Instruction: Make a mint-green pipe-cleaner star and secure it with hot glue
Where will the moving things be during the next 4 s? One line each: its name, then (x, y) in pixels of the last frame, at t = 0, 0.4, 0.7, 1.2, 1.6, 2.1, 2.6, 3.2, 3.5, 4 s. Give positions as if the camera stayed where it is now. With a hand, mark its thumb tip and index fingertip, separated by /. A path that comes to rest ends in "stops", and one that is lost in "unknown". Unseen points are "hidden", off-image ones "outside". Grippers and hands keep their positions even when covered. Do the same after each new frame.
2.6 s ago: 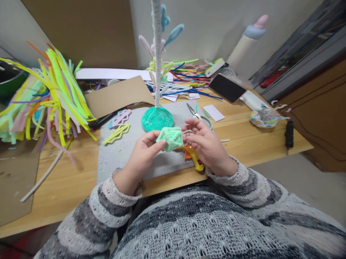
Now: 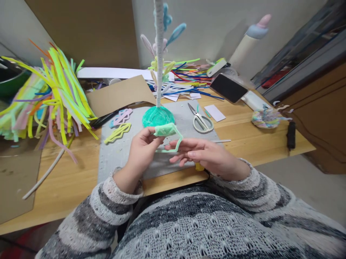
mint-green pipe-cleaner star: (166, 131) (161, 124) (160, 124) (158, 126) (163, 127) (167, 134) (167, 150) (168, 149) (168, 149) (178, 134)
yellow hot glue gun: (196, 155) (196, 155) (188, 147) (204, 127) (205, 137) (200, 131) (199, 138) (200, 138) (200, 138) (208, 130)
left hand: (167, 136)/(163, 133) (164, 134)/(160, 128) (161, 133)/(156, 128) (161, 137)/(157, 129) (166, 137)/(165, 132) (161, 134)/(157, 123) (162, 137)/(159, 132) (164, 137)/(174, 139) (160, 132)/(169, 140) (163, 134)/(167, 122)
right hand: (185, 156)/(170, 147) (191, 145)/(202, 153) (184, 156)/(197, 159) (201, 144)/(202, 138) (190, 152)/(180, 138) (190, 147)/(180, 137) (190, 153)/(180, 145) (192, 154)/(180, 147) (193, 155)/(183, 146) (200, 144)/(187, 134)

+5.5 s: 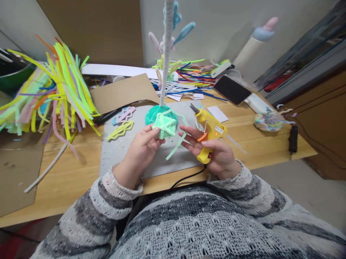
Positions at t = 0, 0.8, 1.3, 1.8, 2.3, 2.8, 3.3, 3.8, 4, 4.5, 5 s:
mint-green pipe-cleaner star: (166, 125) (174, 140) (174, 145) (172, 140) (169, 134) stops
yellow hot glue gun: (211, 127) (219, 128) (218, 127) (218, 131) (210, 141) (207, 144) (207, 145) (209, 145) (208, 145) (212, 144) (215, 143)
left hand: (162, 129)/(164, 126) (172, 142)/(170, 140) (173, 149)/(174, 138) (173, 145)/(180, 133) (169, 142)/(175, 129) (169, 143)/(177, 131) stops
right hand: (199, 144)/(189, 129) (205, 148)/(194, 134) (206, 148)/(195, 139) (200, 146)/(196, 140) (198, 149)/(194, 146) (197, 150)/(191, 147) (195, 152)/(196, 153) (197, 152)/(201, 153) (196, 153)/(197, 151) (200, 150)/(202, 154) (202, 150)/(200, 150)

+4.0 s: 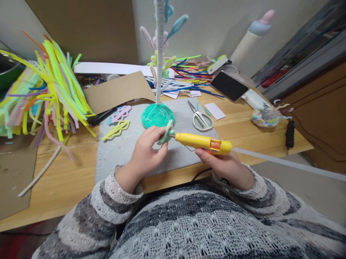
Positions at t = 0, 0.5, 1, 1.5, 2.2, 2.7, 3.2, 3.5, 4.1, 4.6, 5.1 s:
yellow hot glue gun: (205, 143) (209, 142) (212, 141) (214, 141) (216, 138) (217, 138) (220, 139) (217, 139) (220, 139) (221, 139) (218, 139)
left hand: (165, 142)/(174, 130) (165, 141)/(173, 130) (165, 143)/(173, 131) (165, 142)/(173, 131) (168, 144)/(173, 128) (167, 145)/(173, 129) (167, 144)/(172, 129) (167, 144)/(172, 129) (165, 144)/(165, 128) (160, 140)/(162, 123) (158, 139)/(160, 122)
right hand: (193, 152)/(194, 149) (197, 148)/(199, 152) (198, 148)/(197, 148) (200, 147)/(199, 148) (205, 144)/(205, 150) (207, 144)/(209, 152) (209, 145)/(208, 151) (207, 144)/(208, 153) (210, 144)/(214, 155) (214, 143)/(204, 146) (212, 144)/(206, 153)

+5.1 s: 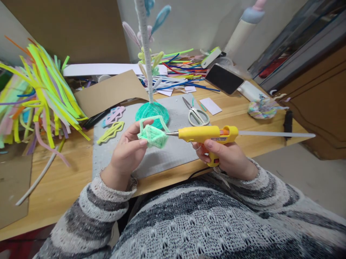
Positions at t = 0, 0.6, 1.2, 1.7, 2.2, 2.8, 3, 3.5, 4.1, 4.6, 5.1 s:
mint-green pipe-cleaner star: (154, 135) (153, 134) (153, 132) (157, 135) (165, 143) (168, 142) (168, 141) (168, 141) (166, 140) (165, 142) (166, 143)
yellow hot glue gun: (210, 136) (208, 136) (201, 123) (196, 133) (197, 143) stops
left hand: (148, 140)/(150, 122) (147, 139)/(148, 121) (148, 138)/(149, 121) (154, 141)/(153, 125) (162, 151)/(166, 135) (165, 150)/(164, 131) (164, 149)/(162, 131) (163, 147)/(158, 129) stops
right hand: (203, 141)/(200, 150) (201, 142)/(195, 146) (198, 126)/(194, 127) (197, 131)/(208, 141) (173, 129)/(175, 132) (177, 131)/(180, 136) (179, 132)/(182, 136) (180, 135)/(183, 139) (178, 136)/(181, 140) (183, 136)/(180, 133) (180, 142)/(176, 141)

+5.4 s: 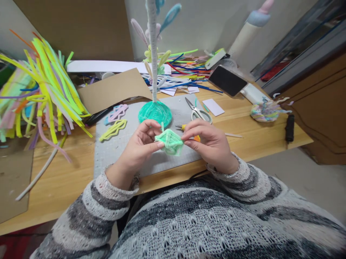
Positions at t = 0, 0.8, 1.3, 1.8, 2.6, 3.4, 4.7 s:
mint-green pipe-cleaner star: (170, 141) (170, 142) (170, 142) (173, 140) (178, 141) (179, 141) (182, 152)
left hand: (166, 145)/(159, 128) (166, 143)/(158, 128) (166, 143)/(159, 128) (168, 144)/(160, 133) (166, 145)/(166, 136) (166, 148)/(165, 130) (169, 149)/(172, 144)
right hand: (183, 142)/(181, 141) (181, 144)/(180, 140) (180, 144)/(179, 140) (171, 151)/(173, 139) (180, 143)/(175, 140) (179, 147)/(177, 142) (181, 156)/(178, 154)

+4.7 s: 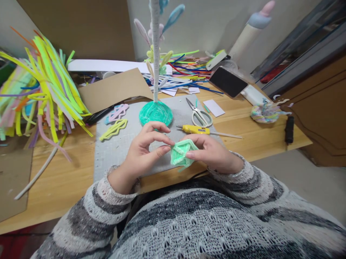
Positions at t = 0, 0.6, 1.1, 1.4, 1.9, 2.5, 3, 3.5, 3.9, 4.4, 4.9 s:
mint-green pipe-cleaner star: (184, 153) (183, 148) (179, 149) (181, 149) (184, 147) (189, 133) (188, 129) (184, 131) (170, 136) (164, 135) (166, 142)
yellow hot glue gun: (198, 132) (198, 132) (198, 132) (198, 132) (198, 132) (198, 132) (198, 132) (198, 132) (198, 132) (199, 135) (205, 127)
left hand: (170, 149)/(173, 144) (174, 153)/(173, 142) (176, 166)/(173, 137) (174, 164)/(165, 132) (170, 151)/(157, 128) (164, 136)/(163, 138) (161, 129)/(164, 130) (161, 128)/(159, 135) (172, 142)/(169, 133) (167, 141)/(161, 137) (170, 149)/(162, 146)
right hand: (182, 156)/(180, 154) (182, 152)/(181, 149) (182, 153)/(180, 151) (188, 150)/(182, 153) (190, 150)/(185, 153) (194, 130)/(188, 129) (191, 126)/(188, 127) (187, 127)/(183, 127) (173, 139)/(173, 133) (194, 137)/(207, 147) (203, 140)/(212, 132)

